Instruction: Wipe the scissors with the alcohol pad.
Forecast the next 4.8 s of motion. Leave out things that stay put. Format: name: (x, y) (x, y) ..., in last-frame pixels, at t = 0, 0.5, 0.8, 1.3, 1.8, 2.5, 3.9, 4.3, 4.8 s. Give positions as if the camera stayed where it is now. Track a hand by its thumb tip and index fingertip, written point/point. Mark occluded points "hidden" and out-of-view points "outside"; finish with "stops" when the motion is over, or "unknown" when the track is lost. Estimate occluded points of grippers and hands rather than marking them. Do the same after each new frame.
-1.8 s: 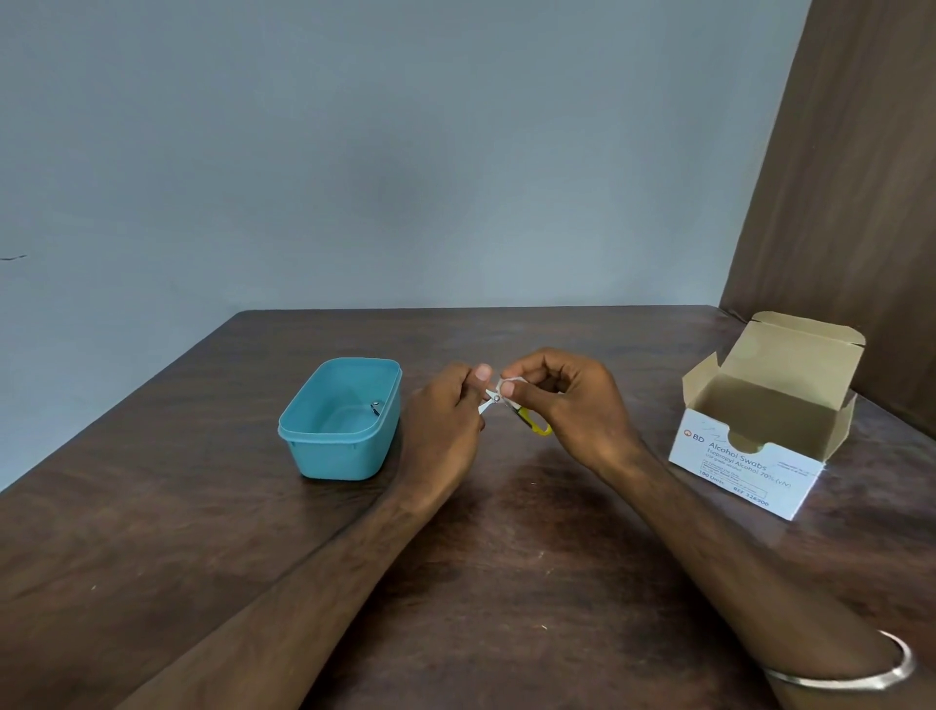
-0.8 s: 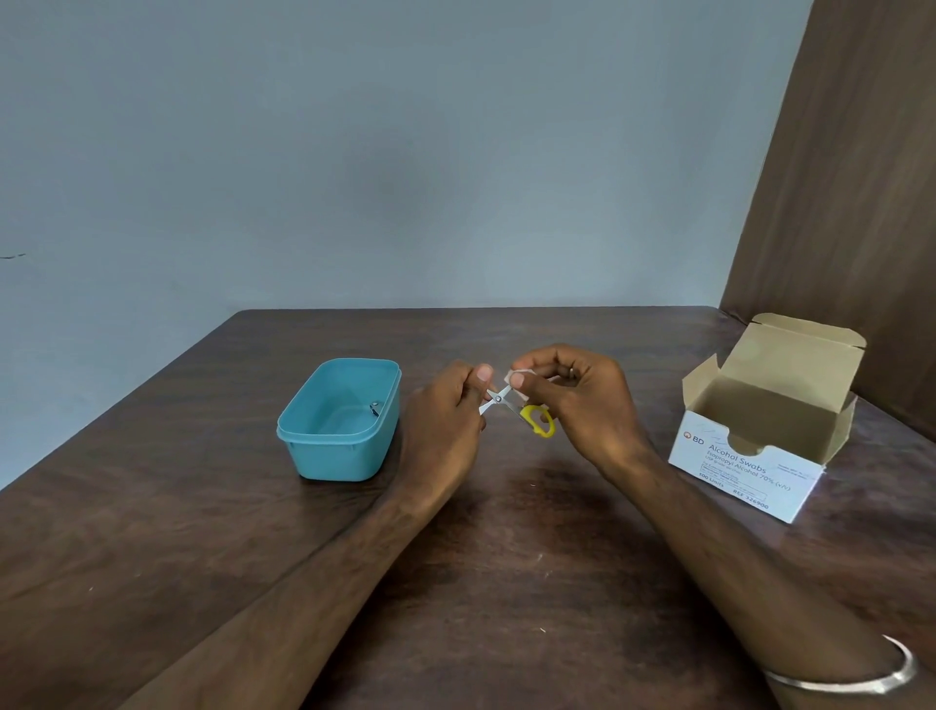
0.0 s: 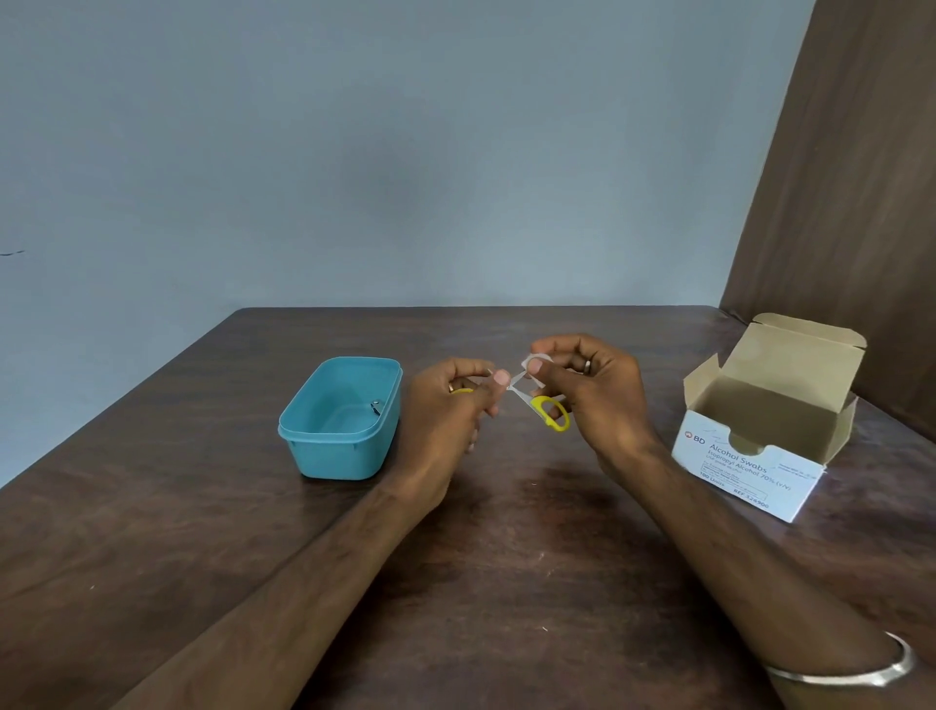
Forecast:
yellow-handled scissors: (510, 388) (499, 378) (483, 386) (488, 399) (491, 403) (491, 400) (515, 397) stops
white alcohol pad: (534, 363) (534, 369) (517, 383) (510, 389) (507, 392) (518, 375) (527, 372) stops
left hand: (503, 367)/(497, 370) (493, 373)/(472, 372) (469, 367)/(467, 369) (480, 369)/(479, 375) (484, 374)/(481, 379) (482, 371)/(484, 375) (505, 395)/(521, 396) stops
right hand: (531, 362)/(534, 352) (530, 366)/(531, 356) (514, 380)/(516, 370) (509, 381)/(516, 374) (502, 386)/(508, 381) (515, 374)/(521, 368) (530, 368)/(533, 361) (528, 371)/(530, 363) (525, 376)/(526, 368)

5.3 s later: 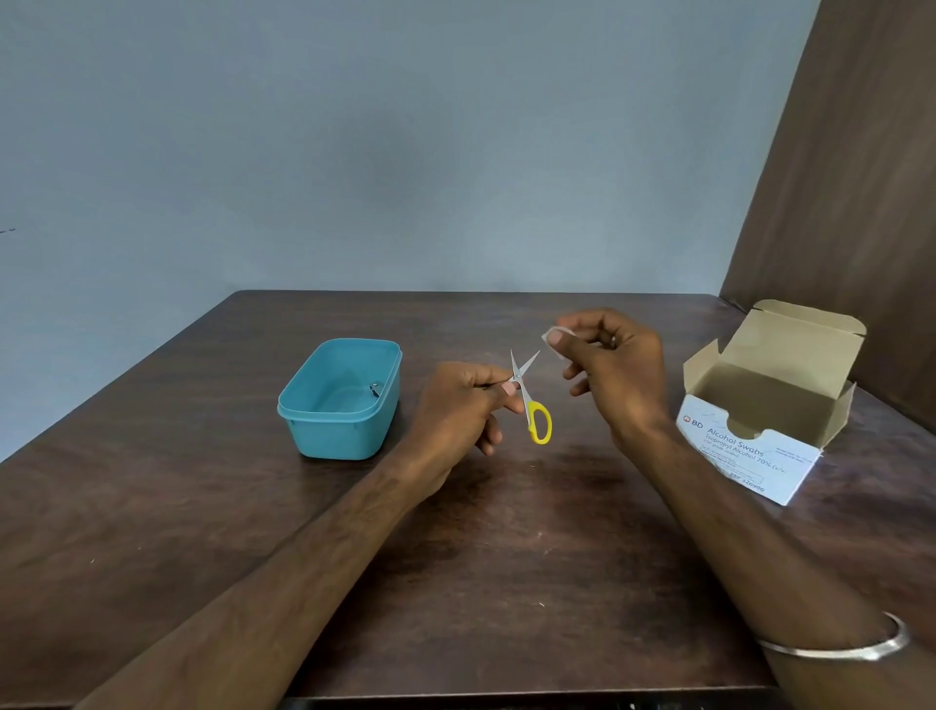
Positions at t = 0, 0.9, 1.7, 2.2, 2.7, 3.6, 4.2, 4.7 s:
yellow-handled scissors: (518, 379) (521, 385) (522, 383) (500, 361) (507, 365) (506, 380) stops
white alcohol pad: (554, 335) (527, 356) (530, 348) (528, 364) (511, 372) (503, 384) stops
left hand: (508, 382)/(521, 385) (510, 379)/(522, 393) (513, 378)/(523, 396) (493, 362)/(504, 353) (498, 365)/(507, 346) (494, 365)/(508, 355) (497, 354)/(503, 369) (496, 351)/(501, 361)
right hand: (551, 335)/(561, 325) (526, 373)/(524, 319) (529, 358)/(531, 311) (533, 354)/(532, 352) (533, 375)/(511, 374) (505, 387)/(507, 389) (501, 394)/(505, 401) (504, 386)/(504, 395)

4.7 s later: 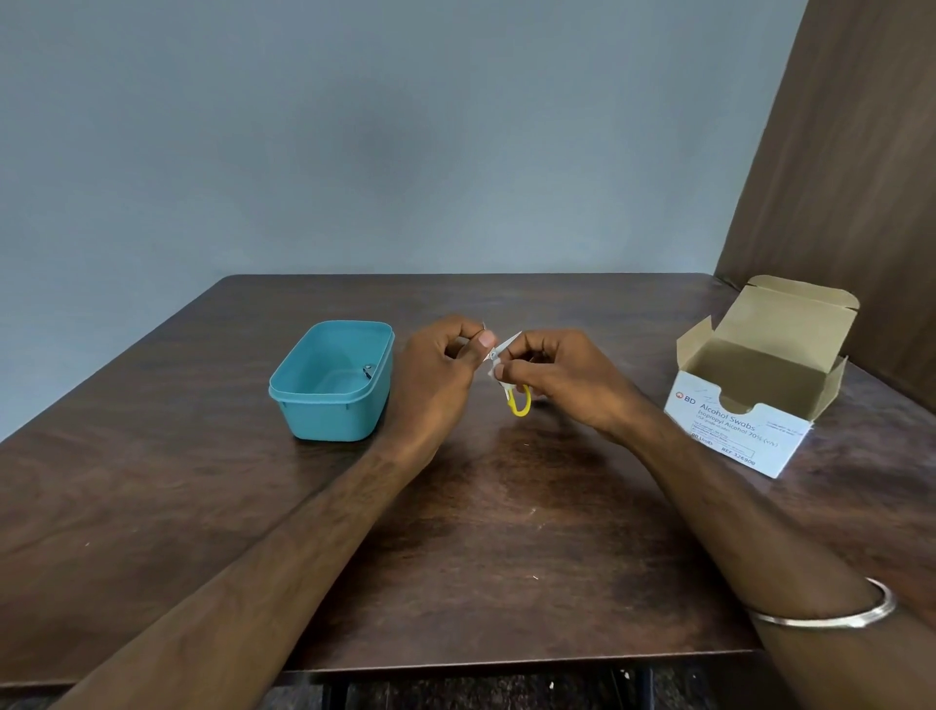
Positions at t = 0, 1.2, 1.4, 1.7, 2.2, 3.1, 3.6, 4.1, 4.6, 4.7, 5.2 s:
yellow-handled scissors: (493, 359) (488, 341) (496, 355) (502, 351) (507, 375) (507, 386) (499, 391) (499, 390) (505, 387) (508, 385) (536, 378)
white alcohol pad: (499, 370) (519, 335) (519, 333) (515, 335) (548, 309) (511, 374) (505, 386) (504, 384) (500, 377) (502, 373) (523, 377)
left hand: (488, 330)/(494, 340) (471, 316)/(479, 329) (488, 328)/(496, 342) (491, 336)/(477, 323) (484, 336)/(491, 331) (486, 338)/(491, 339) (483, 341)/(489, 340) (483, 339)/(486, 338) (484, 334)/(487, 333) (489, 332)/(494, 321) (504, 338)/(508, 331)
right hand: (497, 366)/(497, 374) (519, 334)/(514, 336) (523, 333)/(515, 329) (521, 337)/(515, 333) (550, 308)/(547, 303) (509, 368)/(506, 363) (498, 378)/(501, 378) (497, 375)/(499, 375) (499, 374)/(499, 375) (503, 373)/(501, 373) (525, 366)/(519, 378)

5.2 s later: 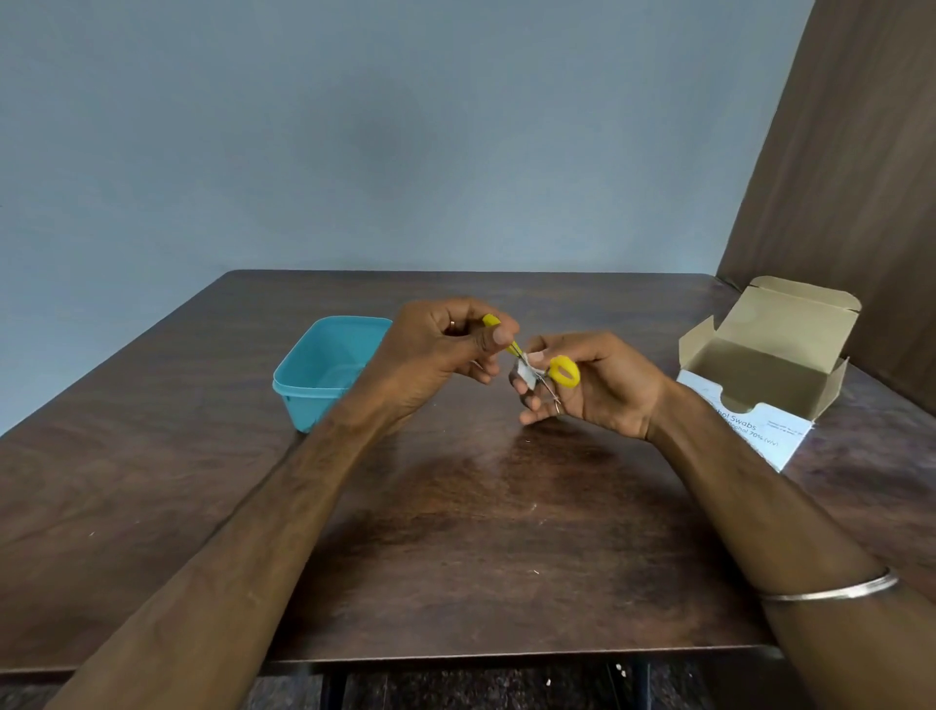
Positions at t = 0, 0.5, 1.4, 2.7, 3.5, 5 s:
yellow-handled scissors: (540, 375) (545, 377) (516, 389) (495, 389) (494, 390) (515, 367)
white alcohol pad: (526, 373) (525, 350) (503, 353) (505, 394) (520, 398) hidden
left hand: (508, 334)/(512, 327) (509, 323)/(508, 331) (504, 323)/(492, 341) (497, 327)/(486, 341) (496, 327)/(485, 342) (506, 361)/(510, 359)
right hand: (528, 363)/(522, 375) (521, 346)/(504, 349) (502, 345)/(500, 348) (504, 386)/(505, 389) (521, 394)/(520, 394) (521, 366)/(515, 366)

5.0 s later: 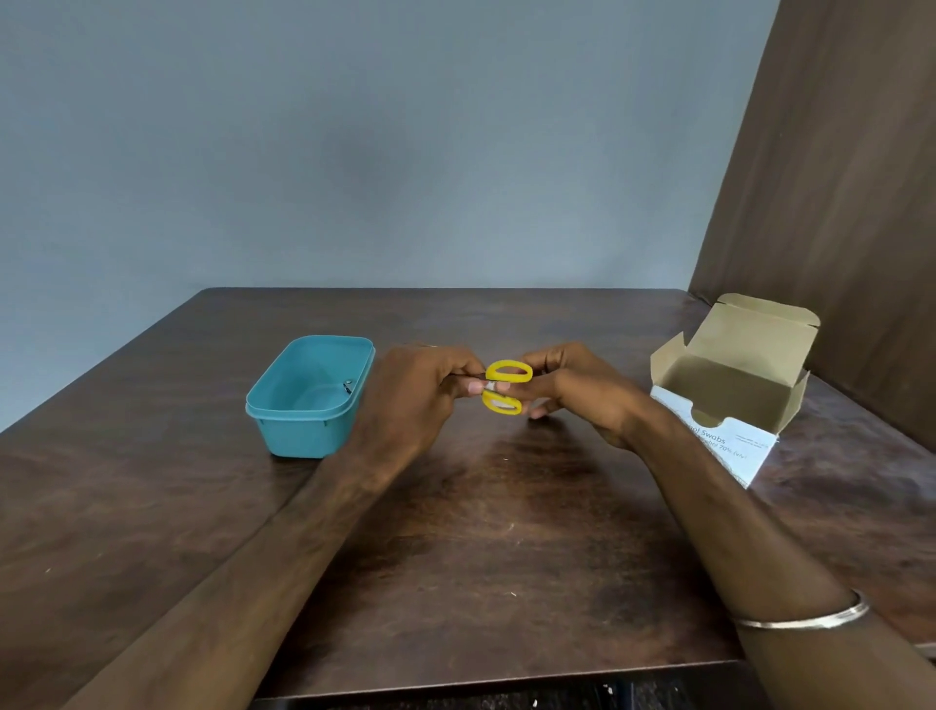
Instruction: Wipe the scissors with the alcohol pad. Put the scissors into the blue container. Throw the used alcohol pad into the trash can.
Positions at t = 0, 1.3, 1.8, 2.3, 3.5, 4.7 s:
yellow-handled scissors: (491, 386) (448, 369) (434, 353) (364, 315) hidden hidden
white alcohol pad: hidden (513, 327) (492, 307) (479, 298) (575, 352) outside
left hand: (482, 380)/(486, 378) (445, 371)/(442, 360) (427, 361)/(424, 360) (352, 327)/(351, 349) (382, 315)/(383, 326) outside
right hand: (498, 385)/(492, 384) (512, 341)/(508, 315) (484, 322)/(495, 312) (467, 305)/(480, 300) (582, 358)/(576, 346) outside

